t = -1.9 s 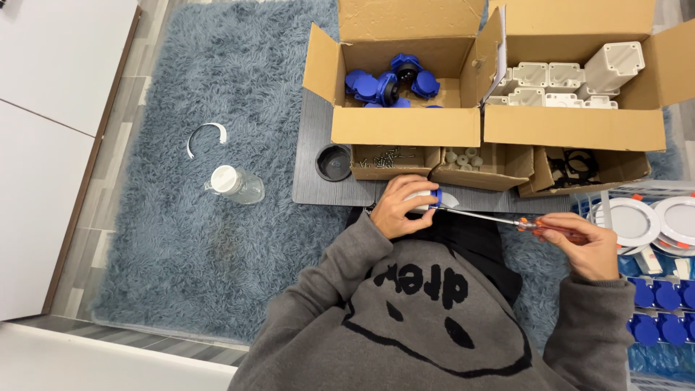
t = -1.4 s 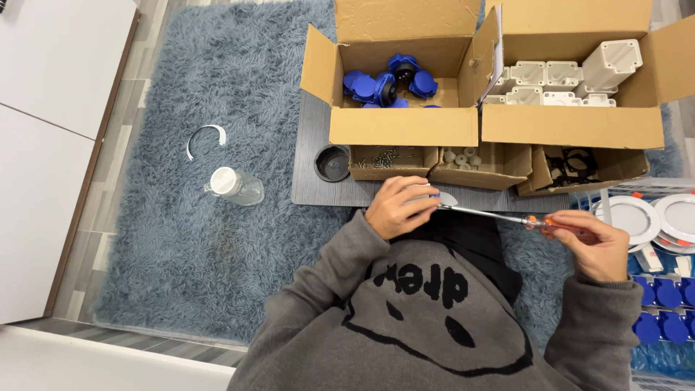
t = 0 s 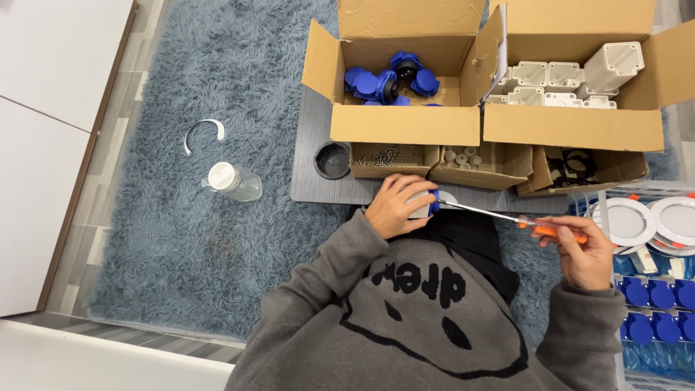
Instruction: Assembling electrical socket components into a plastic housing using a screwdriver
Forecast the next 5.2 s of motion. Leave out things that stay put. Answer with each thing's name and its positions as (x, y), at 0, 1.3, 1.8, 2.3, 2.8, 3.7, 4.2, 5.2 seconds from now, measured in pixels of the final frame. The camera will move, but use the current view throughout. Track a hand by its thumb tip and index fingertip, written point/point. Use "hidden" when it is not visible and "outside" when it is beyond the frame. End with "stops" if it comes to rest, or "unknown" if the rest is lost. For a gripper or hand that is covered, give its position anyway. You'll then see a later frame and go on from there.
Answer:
orange-handled screwdriver: (515, 219) (509, 220) (505, 217) (501, 219) (500, 221) (500, 220) (502, 221) (506, 230)
right hand: (561, 228)/(556, 221) (554, 221)/(544, 220) (538, 228)/(534, 215) (533, 230)/(536, 215) (532, 224)/(531, 219) (528, 230)/(532, 216) (530, 233)/(536, 215) (539, 235)/(536, 227)

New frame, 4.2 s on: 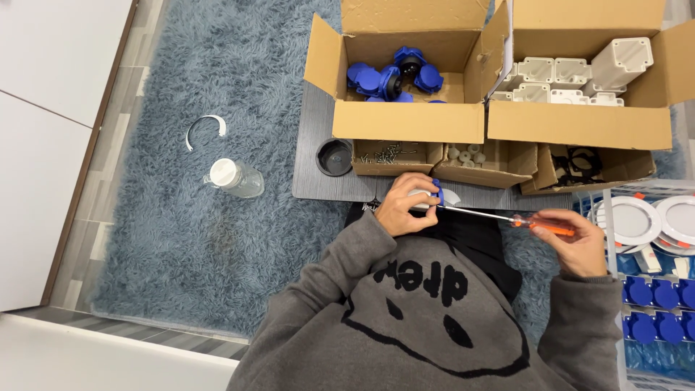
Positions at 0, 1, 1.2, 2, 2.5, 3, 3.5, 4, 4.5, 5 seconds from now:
orange-handled screwdriver: (507, 219) (511, 229) (482, 238) (440, 234) (438, 233) (439, 234) (443, 231) (449, 228) (449, 228) (442, 228)
blue flip-lid socket: (438, 193) (441, 196) (442, 196) (439, 197) (439, 201) (419, 196) (438, 229) (435, 224) (405, 210) (402, 208)
white plastic housing: (420, 198) (424, 191) (420, 193) (426, 193) (428, 190) (430, 187) (420, 196) stops
black rubber gasket: hidden hidden hidden hidden hidden hidden (454, 229) (485, 228) hidden hidden
left hand: (435, 205)/(438, 203) (428, 202)/(436, 194) (402, 176)/(416, 169) (434, 216)/(449, 189) (435, 222)/(453, 201) (427, 217)/(439, 191) (444, 250)/(457, 232) (443, 241)/(447, 222) (424, 231)/(408, 205) (400, 217)/(409, 195)
right hand: (534, 232)/(541, 213) (544, 234)/(541, 226) (509, 244)/(502, 233) (427, 234)/(430, 232) (427, 232)/(432, 233) (431, 230)/(431, 226) (453, 220)/(449, 210) (478, 216)/(473, 214) (633, 169)/(618, 165) (452, 239)/(451, 226)

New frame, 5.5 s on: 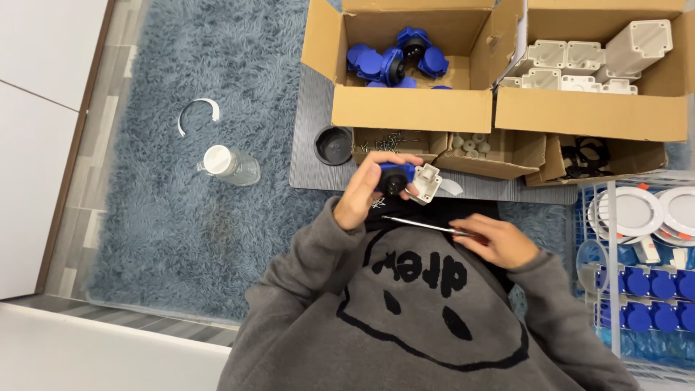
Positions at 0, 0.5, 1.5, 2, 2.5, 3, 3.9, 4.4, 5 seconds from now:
orange-handled screwdriver: (440, 229) (483, 208) (456, 191) (454, 193) (455, 192) (454, 195) (452, 200) stops
blue flip-lid socket: (394, 178) (383, 161) (382, 156) (382, 160) (383, 156) (383, 155) (385, 164) (386, 161) (384, 157)
left hand: (372, 168)/(400, 163) (372, 156)/(388, 147) (371, 144)/(390, 142) (377, 142)/(395, 149) (378, 139)/(395, 145) (381, 138)/(395, 146) (377, 145)/(397, 151) (380, 142)/(397, 149) (376, 138)/(394, 146)
right hand: (457, 241)/(451, 228) (503, 226)/(507, 202) (488, 209)/(500, 195) (484, 212)/(496, 201) (480, 212)/(495, 196) (480, 213)/(493, 199) (476, 223)/(485, 203) (471, 219)/(486, 203) (470, 223)/(482, 205)

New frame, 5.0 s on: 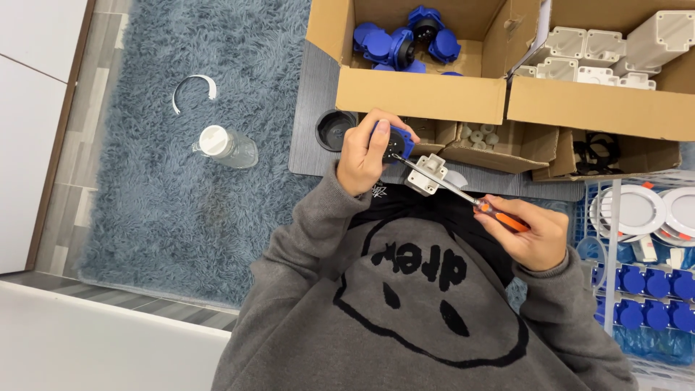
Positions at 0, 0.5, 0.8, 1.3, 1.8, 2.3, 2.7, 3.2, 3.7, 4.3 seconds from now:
orange-handled screwdriver: (463, 193) (463, 192) (463, 194) (459, 197) (465, 206) (443, 214) (443, 213) (480, 227) stops
blue flip-lid socket: (394, 143) (397, 144) (397, 143) (396, 145) (388, 145) (387, 147) (404, 166) (438, 202) (441, 212) (444, 216)
left hand: (387, 123)/(404, 132) (393, 120)/(408, 135) (393, 120)/(409, 134) (389, 119)/(409, 132) (374, 122)/(394, 126) (407, 164)/(401, 121) (418, 175)/(420, 148) (434, 189)/(455, 182) (429, 194)/(449, 193) (432, 203)/(445, 220)
right hand: (477, 216)/(491, 198) (481, 210)/(495, 197) (481, 212)/(495, 198) (473, 215)/(481, 203) (473, 221)/(478, 207) (449, 223)/(450, 212) (448, 217)/(450, 206) (421, 224)/(449, 183) (432, 233)/(450, 192) (484, 198)/(458, 196)

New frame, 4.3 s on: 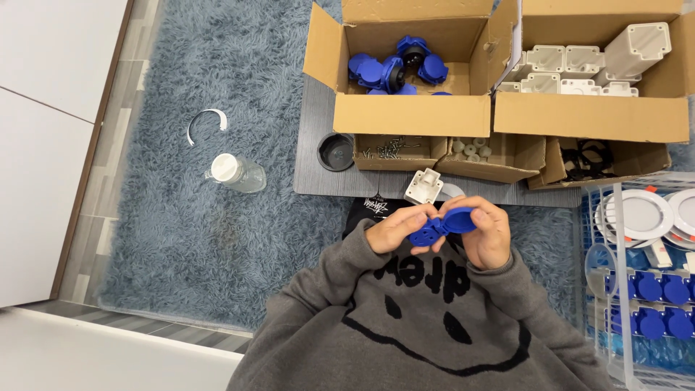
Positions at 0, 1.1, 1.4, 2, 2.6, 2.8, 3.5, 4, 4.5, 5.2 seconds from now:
blue flip-lid socket: (439, 227) (430, 211) (431, 214) (430, 207) stops
left hand: (425, 215)/(439, 231) (431, 222)/(430, 190) (440, 235)/(438, 199) (427, 212)/(431, 188) (433, 222)/(434, 187) (435, 225)/(438, 193) (435, 225)/(436, 185) (435, 225)/(440, 197) (436, 229)/(437, 194) (434, 226)/(434, 191)
right hand: (475, 208)/(452, 208) (425, 235)/(445, 195) (448, 214)/(450, 189) (446, 213)/(448, 200) (446, 220)/(448, 197) (448, 218)/(452, 195) (453, 214)/(455, 193) (455, 213)/(453, 194) (453, 214)/(451, 195) (439, 233)/(455, 191)

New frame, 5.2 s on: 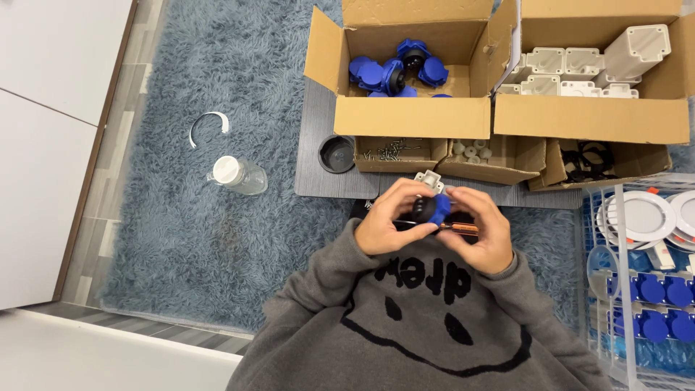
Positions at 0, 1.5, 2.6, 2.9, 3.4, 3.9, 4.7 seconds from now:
blue flip-lid socket: (432, 209) (411, 122) (454, 78) stops
white plastic housing: (428, 182) (428, 182) (433, 207) stops
left hand: (434, 227)/(434, 192) (427, 142)/(421, 101) (412, 207)/(419, 169) (426, 225)/(425, 177) (425, 220)/(429, 182) (428, 233)/(428, 179) (426, 225)/(428, 185)
right hand: (438, 233)/(455, 192) (440, 219)/(451, 194) (428, 230)/(453, 183) (424, 243)/(443, 182) (430, 232)/(435, 193) (433, 226)/(442, 189) (437, 224)/(441, 193)

